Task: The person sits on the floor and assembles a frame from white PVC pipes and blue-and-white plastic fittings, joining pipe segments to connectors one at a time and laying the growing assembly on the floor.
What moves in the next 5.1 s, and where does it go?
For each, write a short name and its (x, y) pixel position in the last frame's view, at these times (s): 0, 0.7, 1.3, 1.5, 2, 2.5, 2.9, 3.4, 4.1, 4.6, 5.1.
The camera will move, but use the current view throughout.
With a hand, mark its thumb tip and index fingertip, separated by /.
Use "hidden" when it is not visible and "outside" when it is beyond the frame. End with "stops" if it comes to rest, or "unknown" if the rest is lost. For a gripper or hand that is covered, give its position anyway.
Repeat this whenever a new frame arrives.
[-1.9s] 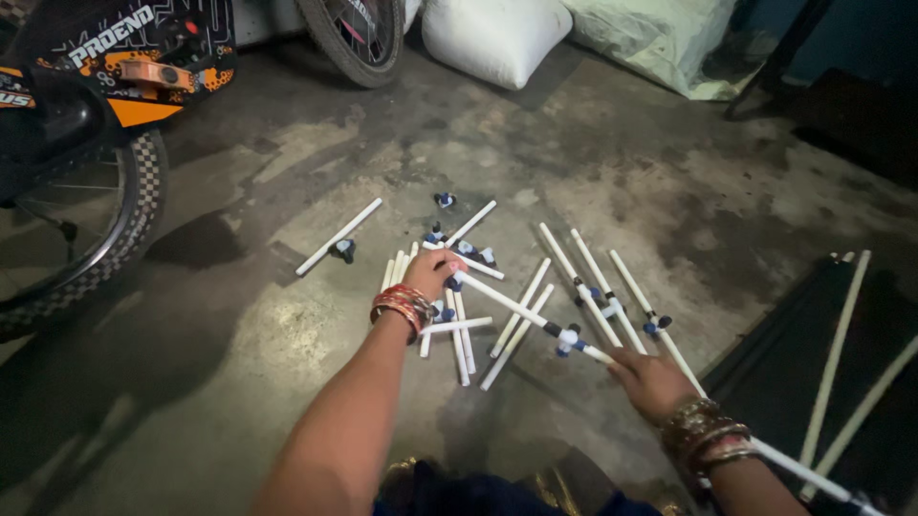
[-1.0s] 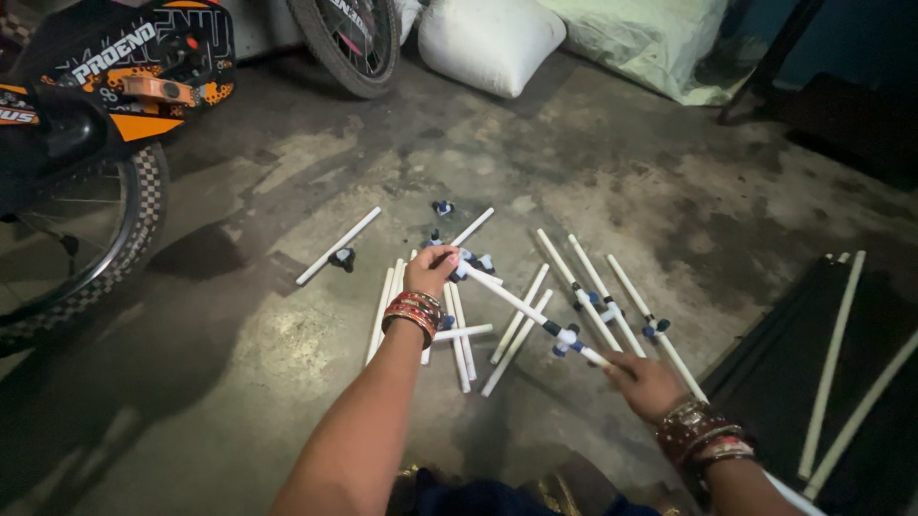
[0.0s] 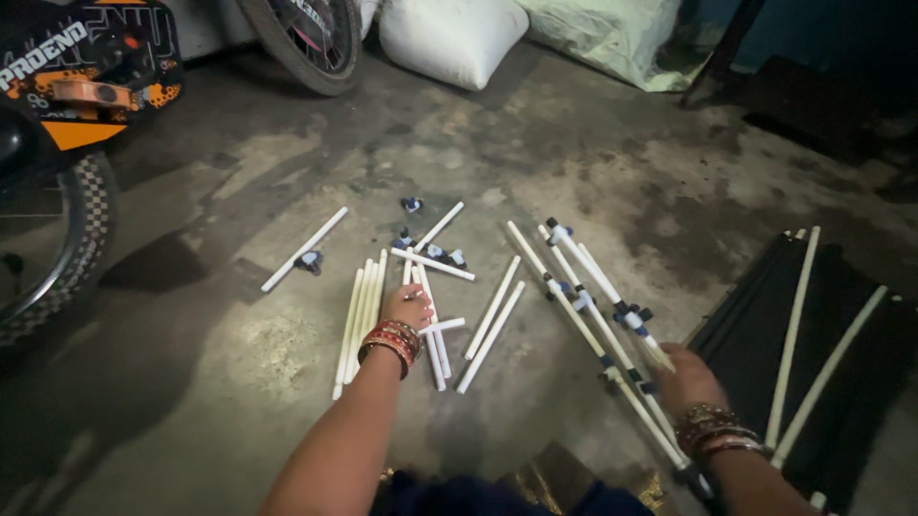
long white pipe assembly with fittings: (660, 354) (721, 375) (706, 372) (711, 379) stops
long white pipe assembly with fittings: (602, 358) (602, 358) (602, 358) (602, 358) (610, 374) (604, 368) (582, 346) (568, 334) (542, 316) (543, 313) (548, 331)
blue-and-white pipe fitting: (308, 261) (308, 261) (308, 261) (308, 261) (308, 261) (308, 261) (308, 261) (308, 261) hidden hidden (349, 254)
short white PVC pipe: (433, 328) (433, 328) (433, 328) (433, 328) (433, 328) (429, 357) (397, 383) stops
left hand: (427, 296)/(426, 285) (415, 308)/(414, 298) (405, 306)/(406, 298) (406, 306)/(406, 299) (410, 313)/(409, 301) (413, 328)/(416, 327) (384, 312)/(385, 302) (344, 306)/(337, 291) (334, 271)/(320, 247) (328, 283)/(329, 276) (355, 255)/(350, 252)
right hand: (655, 366)/(664, 347) (717, 376)/(721, 361) (695, 366)/(701, 352) (639, 351)/(642, 344) (602, 392)/(619, 387) (582, 363)/(597, 367) (575, 350)/(579, 345) (556, 336)/(565, 334) (538, 344)/(543, 340) stops

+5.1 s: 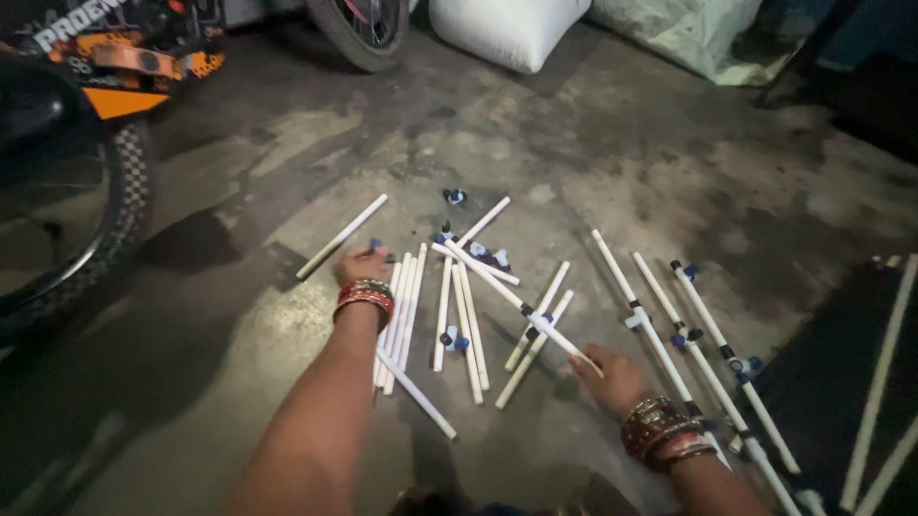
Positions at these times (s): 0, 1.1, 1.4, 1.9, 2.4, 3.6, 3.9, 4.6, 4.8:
long white pipe assembly with fittings: (610, 381) (634, 378) (630, 384) (633, 386) (624, 390) (640, 411) (672, 422) (683, 438) (682, 437)
blue-and-white pipe fitting: (377, 249) (450, 228) (445, 237) (461, 255) (464, 248) (497, 272) (519, 277) (512, 310) (510, 309)
left hand: (384, 253)/(379, 249) (439, 236)/(440, 227) (437, 237)/(440, 230) (451, 256)/(452, 252) (460, 256)/(463, 240) (484, 263)/(496, 256) (510, 274)/(522, 258) (401, 312)/(398, 297) (423, 342)/(436, 328)
right hand: (573, 360)/(579, 360) (607, 374)/(612, 372) (604, 380)/(607, 376) (612, 382)/(620, 371) (602, 389)/(600, 388) (586, 379)/(604, 380) (595, 374)/(614, 348) (594, 392)/(606, 377) (595, 394)/(605, 382)

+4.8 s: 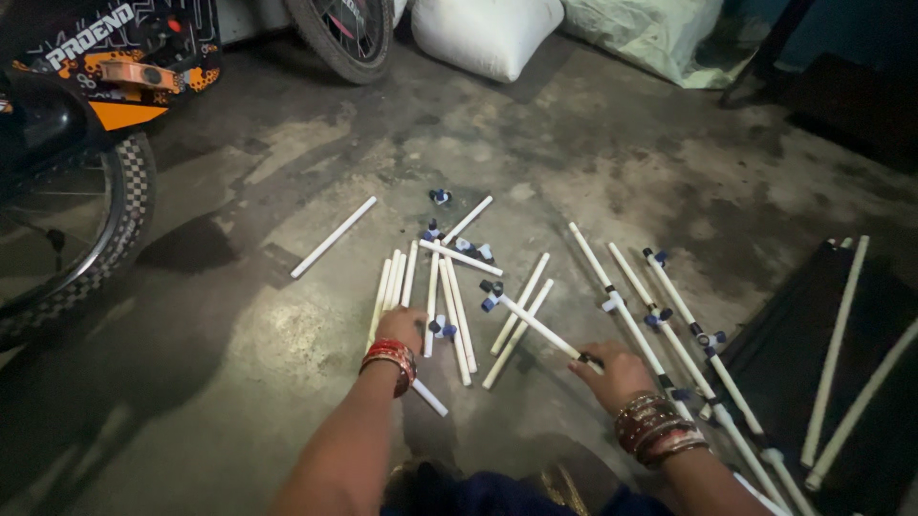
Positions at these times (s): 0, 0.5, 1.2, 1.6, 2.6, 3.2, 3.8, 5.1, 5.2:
long white pipe assembly with fittings: (653, 401) (655, 400) (648, 400) (651, 400) (649, 399) (645, 386) (633, 370) (613, 381) (613, 380)
blue-and-white pipe fitting: (492, 294) (497, 293) (491, 292) (493, 291) (486, 297) (491, 302) (491, 315) (534, 328) (535, 327)
short white PVC pipe: (412, 381) (412, 381) (418, 399) (414, 298) (425, 280) (432, 282) (437, 291) (478, 285) (477, 283)
blue-and-white pipe fitting: (442, 327) (442, 327) (442, 327) (442, 327) (442, 327) (442, 327) (442, 327) (443, 347) (438, 335)
left hand: (412, 331)/(425, 318) (405, 327)/(408, 323) (385, 367)/(368, 365) (367, 298)/(352, 296) (381, 273)/(375, 261) (389, 261)/(387, 257) (405, 262)/(406, 264) (446, 336)/(436, 330) (436, 324)/(428, 322)
right hand: (572, 366)/(582, 356) (575, 363)/(584, 351) (573, 364)/(585, 352) (575, 363)/(583, 349) (572, 366)/(580, 353) (584, 365)/(589, 356) (590, 365)/(598, 357) (583, 373)/(589, 370) (584, 372)/(592, 371)

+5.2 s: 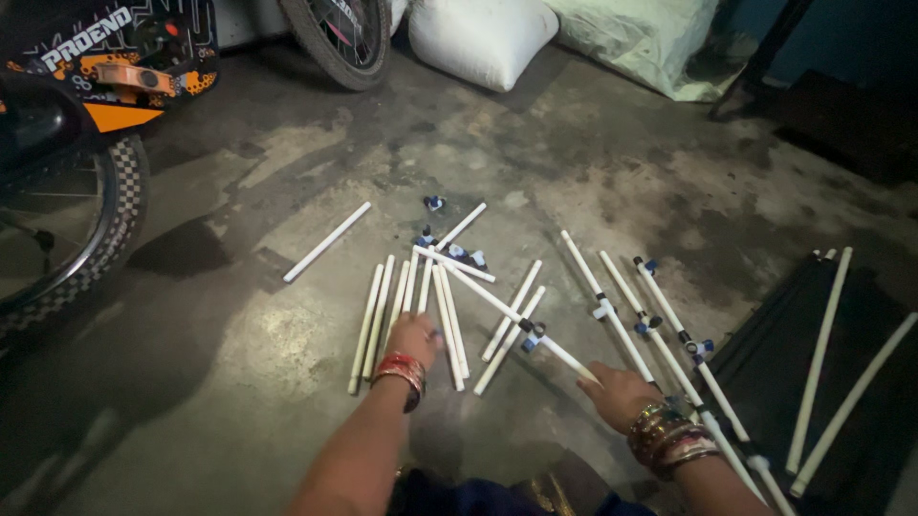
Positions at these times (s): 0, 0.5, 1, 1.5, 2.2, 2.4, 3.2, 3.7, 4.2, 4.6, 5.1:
blue-and-white pipe fitting: (436, 341) (415, 289) (407, 283) (405, 277) (415, 262) (412, 259) (414, 261) (416, 261) (424, 270) (425, 273) (420, 277)
left hand: (434, 329)/(426, 327) (404, 287)/(410, 278) (402, 277)/(400, 270) (395, 272)/(397, 271) (406, 263)/(402, 262) (408, 262)/(400, 251) (413, 260)/(415, 252) (418, 256)/(418, 255) (424, 262)/(422, 266) (430, 264)/(418, 264) (422, 270)/(424, 278)

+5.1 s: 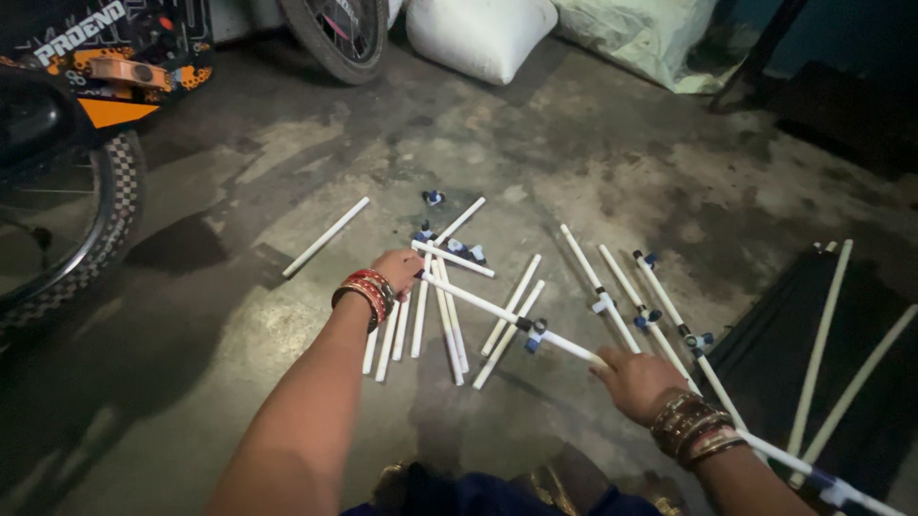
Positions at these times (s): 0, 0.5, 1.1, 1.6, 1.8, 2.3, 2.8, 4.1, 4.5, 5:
long white pipe assembly with fittings: (721, 391) (721, 391) (721, 391) (721, 391) (721, 391) (721, 391) (721, 391) (706, 341) (670, 281) (572, 291)
long white pipe assembly with fittings: (617, 368) (611, 370) (614, 353) (608, 360) (595, 331) (597, 301) (699, 276) (708, 295) stops
blue-and-white pipe fitting: (534, 334) (529, 335) (544, 303) (507, 296) (481, 279) (499, 242) (635, 197) (654, 235) stops
short white PVC pipe: (472, 298) (471, 305) (491, 261) (456, 261) (426, 251) (457, 212) (613, 164) (634, 203) stops
blue-and-white pipe fitting: (416, 271) (420, 281) (439, 225) (402, 231) (371, 232) (416, 191) (587, 137) (611, 178) stops
left hand: (418, 263)/(420, 271) (413, 283)/(414, 286) (436, 241)/(434, 243) (449, 243)/(456, 248) (415, 233)/(430, 241) (449, 229)/(457, 234) (454, 260)/(458, 268) (459, 268)/(462, 275) (521, 277)/(522, 271) (479, 230)/(482, 233)
right hand: (594, 369)/(599, 365) (587, 368)/(596, 364) (593, 349)/(600, 354) (584, 364)/(591, 330) (605, 369)/(625, 301) (643, 341)/(653, 338) (735, 342)/(737, 330) (693, 350)/(700, 340) (637, 279)/(639, 263) (622, 279)/(618, 272)

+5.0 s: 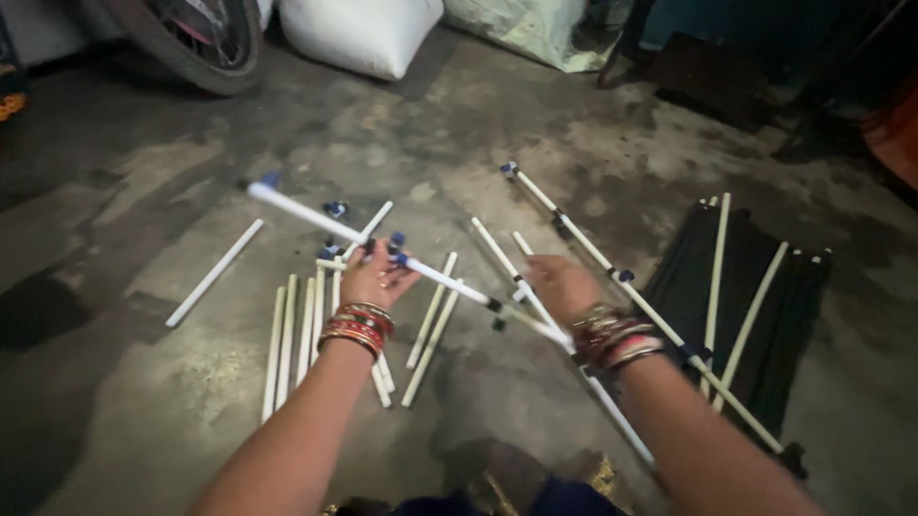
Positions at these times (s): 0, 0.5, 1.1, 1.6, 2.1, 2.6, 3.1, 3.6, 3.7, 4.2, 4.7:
long white pipe assembly with fittings: (480, 298) (437, 289) (454, 288) (484, 310) (513, 331) (555, 312) (619, 321) (630, 331) (630, 332) (622, 328) (636, 335)
left hand: (379, 244)/(385, 246) (296, 267)/(308, 265) (327, 266)/(340, 264) (361, 285)/(370, 279) (377, 294)/(387, 293) (373, 300)/(378, 298) (370, 308)/(368, 303) (377, 312)/(373, 305) stops
right hand: (532, 274)/(529, 267) (624, 298)/(626, 288) (589, 304)/(591, 295) (533, 307)/(540, 286) (533, 341)/(530, 330) (583, 337)/(569, 312) (636, 347)/(632, 323) (647, 357)/(648, 330) (648, 359)/(649, 333) (623, 336)/(616, 317) (590, 346)/(590, 332)

